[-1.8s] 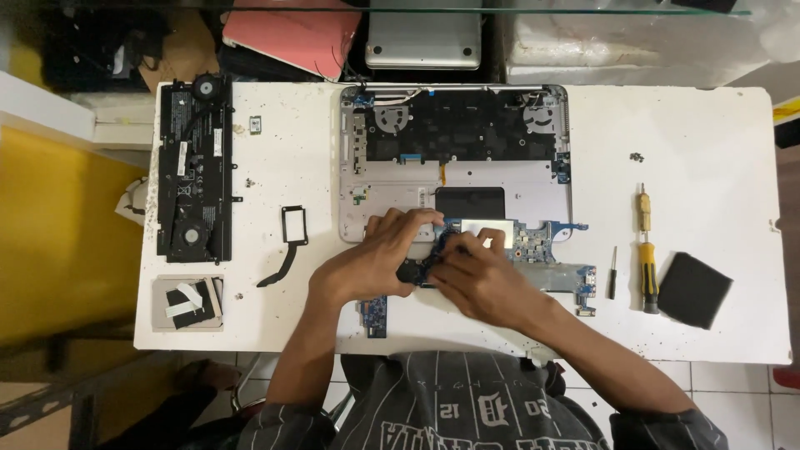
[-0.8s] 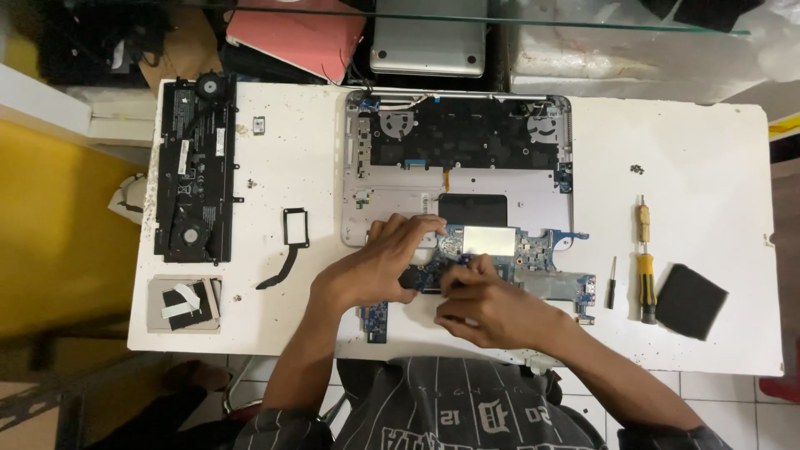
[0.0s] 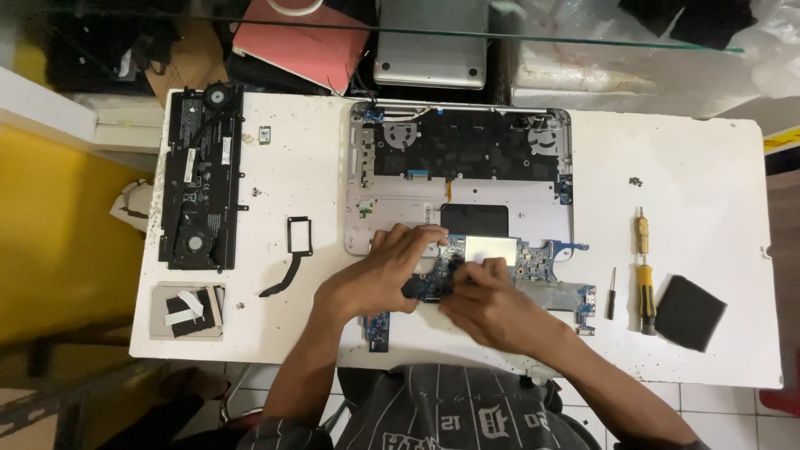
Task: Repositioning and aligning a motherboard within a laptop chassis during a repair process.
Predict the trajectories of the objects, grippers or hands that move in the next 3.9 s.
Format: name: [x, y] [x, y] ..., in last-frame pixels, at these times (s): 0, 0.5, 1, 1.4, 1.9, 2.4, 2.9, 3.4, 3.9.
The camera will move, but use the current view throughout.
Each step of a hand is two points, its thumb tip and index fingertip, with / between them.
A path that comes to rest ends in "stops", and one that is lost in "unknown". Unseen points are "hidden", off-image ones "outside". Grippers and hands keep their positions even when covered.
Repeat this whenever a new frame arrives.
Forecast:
small dark cleaning brush: [451, 271] [454, 267] [456, 275] [460, 264] [457, 268] [461, 277] [469, 273] stops
right hand: [443, 311]/[449, 311] [448, 303]/[453, 301] [441, 324]/[449, 322] [450, 306]/[461, 304] [445, 316]/[458, 313] [447, 327]/[461, 325] [462, 299]/[467, 294] [454, 331]/[458, 321] [464, 311]/[465, 304]

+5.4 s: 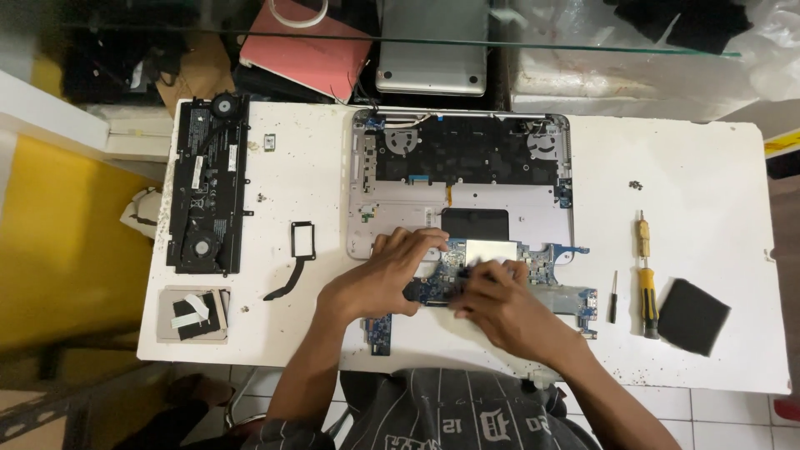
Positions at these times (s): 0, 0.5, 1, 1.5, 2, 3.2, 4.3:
right hand: [454, 317]/[458, 315] [448, 303]/[450, 296] [438, 328]/[441, 324] [441, 329]/[445, 326] [440, 308]/[447, 307] [436, 325]/[439, 324] [439, 309]/[445, 310]

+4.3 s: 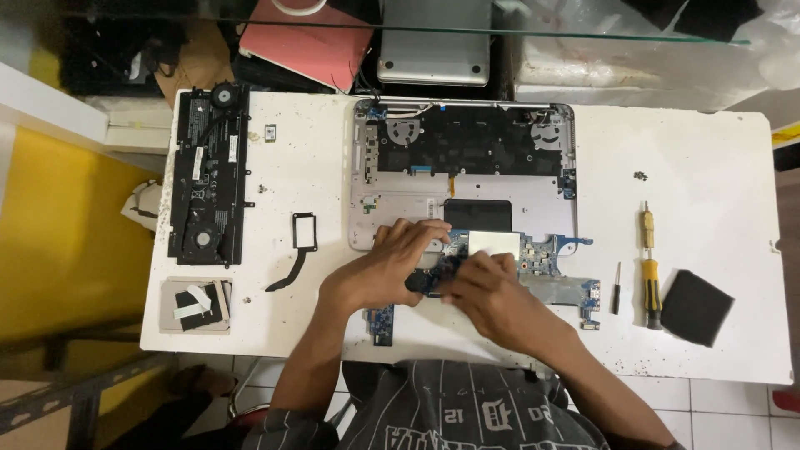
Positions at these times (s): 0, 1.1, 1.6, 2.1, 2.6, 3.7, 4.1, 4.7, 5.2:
right hand: [442, 300]/[448, 301] [442, 322]/[446, 323] [450, 281]/[449, 279] [439, 308]/[442, 305] [439, 298]/[443, 294] [428, 310]/[434, 308] [430, 298]/[433, 296] [433, 292]/[437, 290] [435, 291]/[439, 290]

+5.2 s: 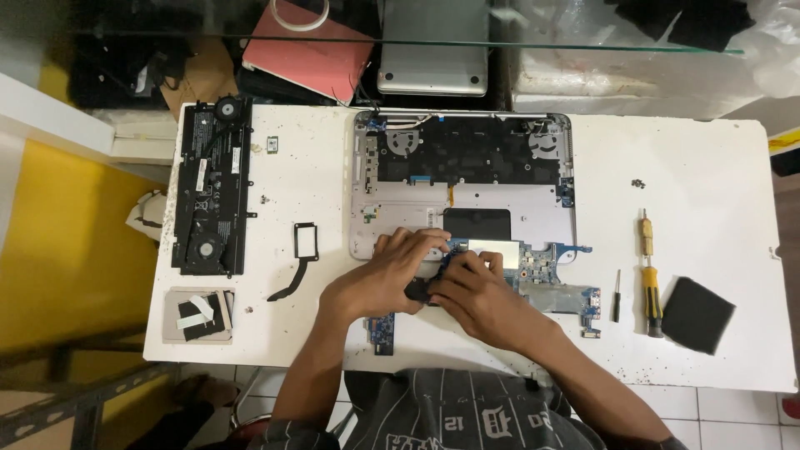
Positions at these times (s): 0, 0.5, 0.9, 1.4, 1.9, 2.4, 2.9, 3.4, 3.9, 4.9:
small dark cleaning brush: [445, 262] [446, 263] [446, 265] [445, 263] [447, 262] [448, 264] [454, 262] [454, 261] [448, 258] [447, 239]
left hand: [415, 305]/[447, 253] [417, 306]/[447, 255] [416, 306]/[446, 255] [417, 303]/[446, 253] [417, 306]/[447, 253] [417, 305]/[447, 252] [417, 308]/[447, 255] [415, 311]/[447, 254] [416, 308]/[445, 253] [411, 310]/[437, 236]
right hand: [434, 300]/[437, 298] [433, 302]/[437, 300] [427, 316]/[435, 315] [429, 304]/[436, 303] [439, 290]/[444, 289] [440, 294]/[446, 292] [443, 291]/[451, 289] [449, 281]/[454, 279] [444, 295]/[448, 291] [441, 260]/[445, 258]

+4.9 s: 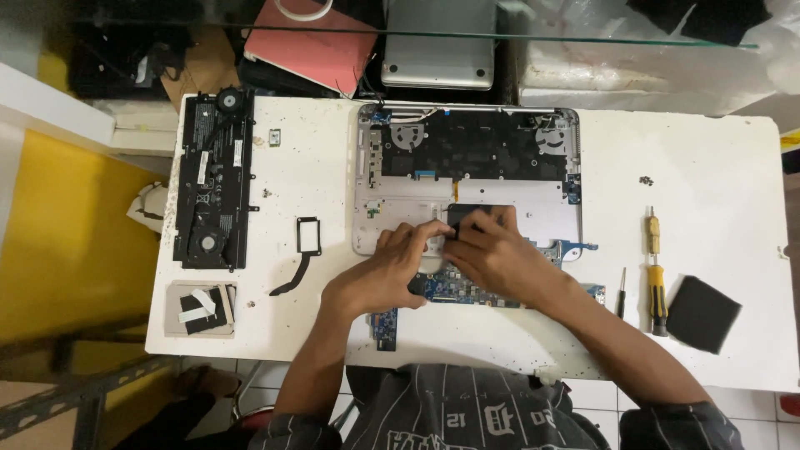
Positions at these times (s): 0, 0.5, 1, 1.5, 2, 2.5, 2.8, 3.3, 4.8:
small dark cleaning brush: [452, 235] [448, 246] [452, 237] [453, 240] [439, 280] [441, 264] [442, 266] [438, 280] [464, 270]
right hand: [447, 256]/[451, 254] [440, 279]/[447, 275] [445, 266]/[451, 264] [444, 269]/[451, 263] [439, 312]/[448, 311] [436, 292]/[439, 291] [436, 297]/[440, 295] [434, 310]/[441, 307] [452, 319]/[463, 322]

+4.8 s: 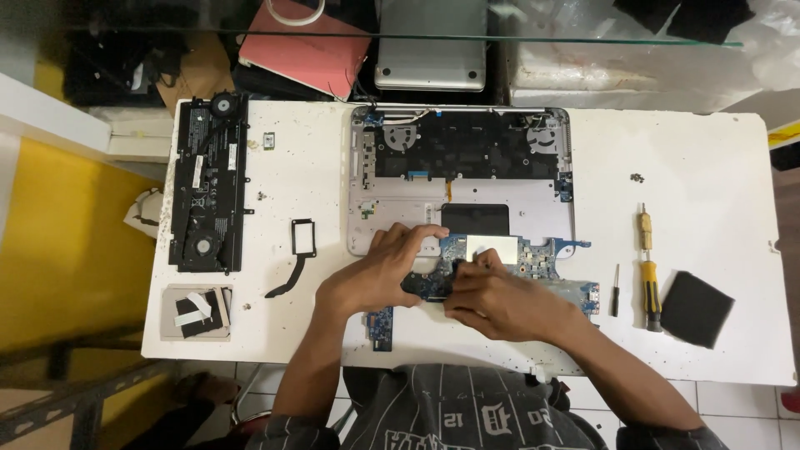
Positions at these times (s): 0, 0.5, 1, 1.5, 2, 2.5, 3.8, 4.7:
small dark cleaning brush: [456, 267] [456, 259] [458, 266] [463, 256] [460, 271] [454, 250] [433, 267] [434, 239]
right hand: [445, 316]/[456, 319] [450, 283]/[458, 284] [451, 317]/[458, 318] [462, 278]/[470, 279] [453, 309]/[463, 310] [455, 273]/[461, 273] [432, 294]/[437, 298] [433, 257]/[437, 255]

